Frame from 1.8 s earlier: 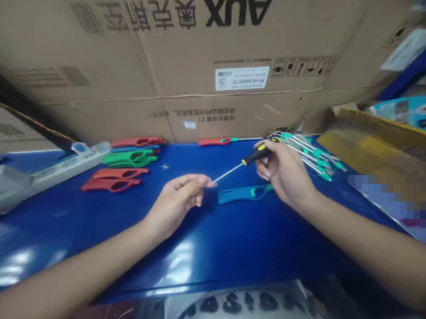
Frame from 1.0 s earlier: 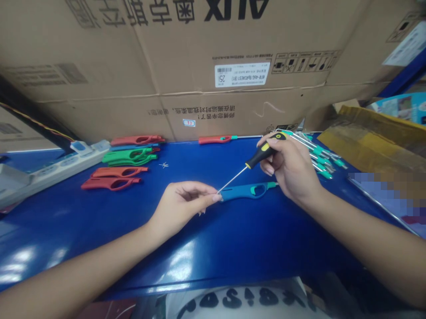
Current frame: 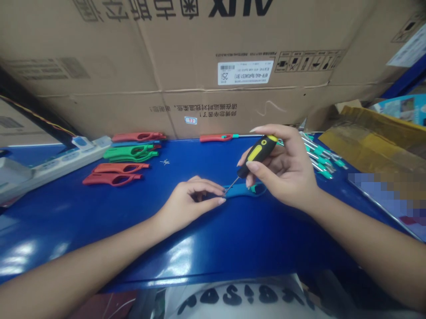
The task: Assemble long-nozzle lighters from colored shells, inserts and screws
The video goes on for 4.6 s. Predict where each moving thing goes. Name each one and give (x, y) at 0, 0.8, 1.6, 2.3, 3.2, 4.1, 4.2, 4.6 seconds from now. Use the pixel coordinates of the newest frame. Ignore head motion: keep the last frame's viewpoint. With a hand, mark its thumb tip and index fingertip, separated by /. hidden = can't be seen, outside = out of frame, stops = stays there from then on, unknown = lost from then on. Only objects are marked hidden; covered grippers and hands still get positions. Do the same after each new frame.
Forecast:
black and yellow screwdriver: (253, 160) (246, 163) (246, 164) (245, 166) (237, 160) (242, 161) (251, 165) (249, 169)
blue long-nozzle lighter: (246, 190) (244, 191) (244, 192) (244, 192) (254, 191) (255, 192) (256, 193) (257, 196)
left hand: (225, 201)/(225, 196) (223, 201)/(228, 185) (224, 202)/(226, 191) (223, 203)/(225, 194) (240, 203)/(244, 188) (239, 207)/(246, 193) (239, 208)/(248, 194) (240, 212)/(248, 196)
right hand: (246, 166)/(254, 133) (239, 173)/(245, 141) (239, 176)/(242, 144) (238, 179)/(240, 148) (226, 165)/(220, 140) (241, 162)/(229, 136) (235, 174)/(231, 145) (251, 167)/(234, 145)

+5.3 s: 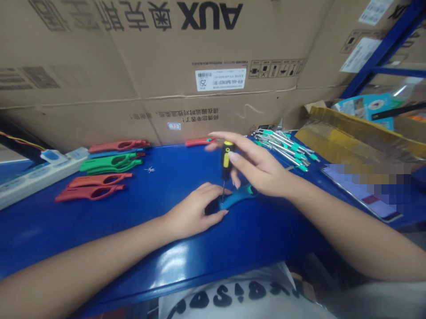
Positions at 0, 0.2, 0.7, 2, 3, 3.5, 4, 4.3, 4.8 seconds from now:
black and yellow screwdriver: (226, 165) (232, 167) (226, 167) (226, 169) (236, 171) (227, 173) (238, 170) (235, 170) (227, 172)
right hand: (229, 162)/(212, 143) (227, 169)/(215, 147) (227, 165)/(210, 144) (234, 167)/(210, 151) (227, 172)/(222, 158) (233, 158)/(211, 153) (227, 175)/(221, 161) (225, 175)/(220, 160) (235, 164)/(213, 153)

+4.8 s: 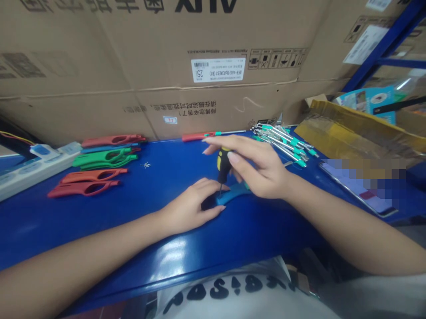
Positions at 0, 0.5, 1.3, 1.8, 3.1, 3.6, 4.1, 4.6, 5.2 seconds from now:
black and yellow screwdriver: (223, 167) (227, 168) (229, 169) (225, 169) (226, 160) (276, 122) (275, 127) hidden hidden
blue long-nozzle lighter: (238, 190) (238, 192) (238, 192) (237, 193) (233, 192) (216, 164) (207, 142) stops
left hand: (224, 207)/(231, 192) (224, 208)/(230, 193) (224, 207)/(231, 193) (225, 207)/(230, 193) (219, 204)/(227, 191) (194, 170)/(198, 165) (190, 148)/(192, 144) (187, 145)/(182, 139) (123, 144)/(123, 146)
right hand: (231, 158)/(208, 146) (219, 178)/(209, 162) (218, 180)/(214, 167) (216, 181)/(209, 162) (216, 177)/(207, 145) (265, 122)/(268, 119) (264, 126)/(265, 125) (263, 146)/(256, 139) (300, 141)/(296, 133)

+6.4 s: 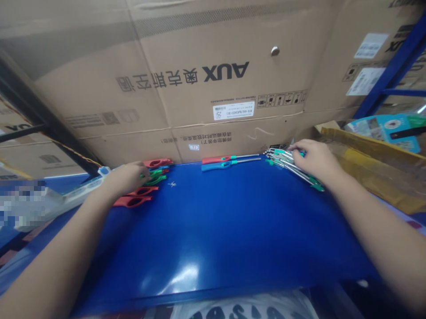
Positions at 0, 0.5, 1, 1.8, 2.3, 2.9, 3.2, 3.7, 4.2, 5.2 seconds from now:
green lighter shell half: (150, 175) (222, 208) (228, 200) (233, 189) (234, 216) (232, 212) (233, 211) (234, 209) (235, 209) (222, 204)
green lighter shell half: (150, 178) (223, 213) (228, 203) (227, 199) (227, 199) (229, 198) (229, 195) (217, 194) stops
left hand: (152, 175)/(146, 181) (225, 222)/(226, 222) (217, 207)/(220, 188) (216, 205)/(217, 195) (215, 205)/(221, 194) (214, 212)/(222, 204) (215, 210)/(222, 203) (217, 212)/(223, 203) (219, 218)/(228, 209) (219, 206)/(221, 191)
right hand: (294, 152)/(287, 153) (236, 230)/(229, 222) (246, 211)/(244, 211) (250, 186)/(258, 191) (246, 211)/(259, 210) (245, 207)/(243, 204) (245, 203)/(244, 202) (276, 166)/(276, 161) (294, 163)/(293, 164) (245, 200)/(244, 199)

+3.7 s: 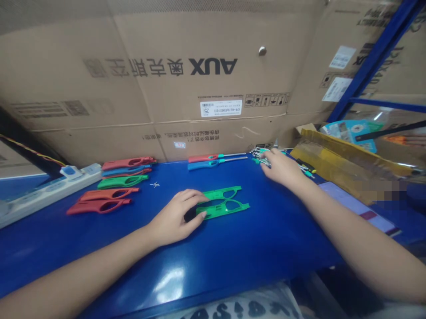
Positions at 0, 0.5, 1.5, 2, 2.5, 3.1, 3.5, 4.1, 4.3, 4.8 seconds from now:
green lighter shell half: (222, 209) (222, 209) (209, 205) stops
metal nozzle insert with wires: hidden hidden (226, 196) (222, 207) (222, 211) (223, 219) (227, 222) (235, 204) (235, 206) (232, 204)
left hand: (204, 213)/(211, 203) (206, 219)/(215, 209) (206, 207)/(208, 191) (208, 215)/(209, 210) (210, 222)/(212, 217) (211, 227)/(216, 221) (216, 231)/(221, 224) (205, 206)/(208, 207) (204, 215)/(213, 208) (201, 209)/(208, 204)
right hand: (262, 164)/(261, 160) (277, 162)/(277, 163) (233, 199)/(231, 198) (230, 208)/(225, 206) (232, 208)/(226, 208) (221, 232)/(226, 221) (220, 227)/(238, 227) (231, 207)/(247, 207) (232, 211)/(244, 210) (234, 201)/(235, 205)

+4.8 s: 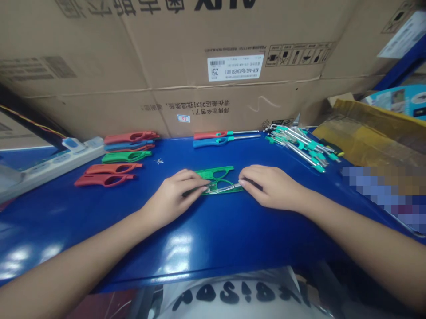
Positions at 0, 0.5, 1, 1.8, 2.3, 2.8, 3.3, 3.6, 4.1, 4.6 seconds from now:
left hand: (206, 189)/(213, 185) (207, 188)/(213, 184) (212, 189)/(216, 185) (212, 189)/(217, 185) (211, 187)/(214, 184) (209, 189)/(214, 186) (209, 198)/(213, 184) (208, 202)/(212, 184) (208, 202)/(212, 186) (208, 200)/(219, 196)
right hand: (242, 182)/(243, 186) (245, 184)/(242, 187) (249, 186)/(248, 189) (250, 187)/(252, 193) (238, 189)/(236, 189) (227, 193)/(228, 191) (227, 191)/(228, 190) (227, 191)/(228, 190) (227, 192)/(227, 192) (233, 192)/(233, 194)

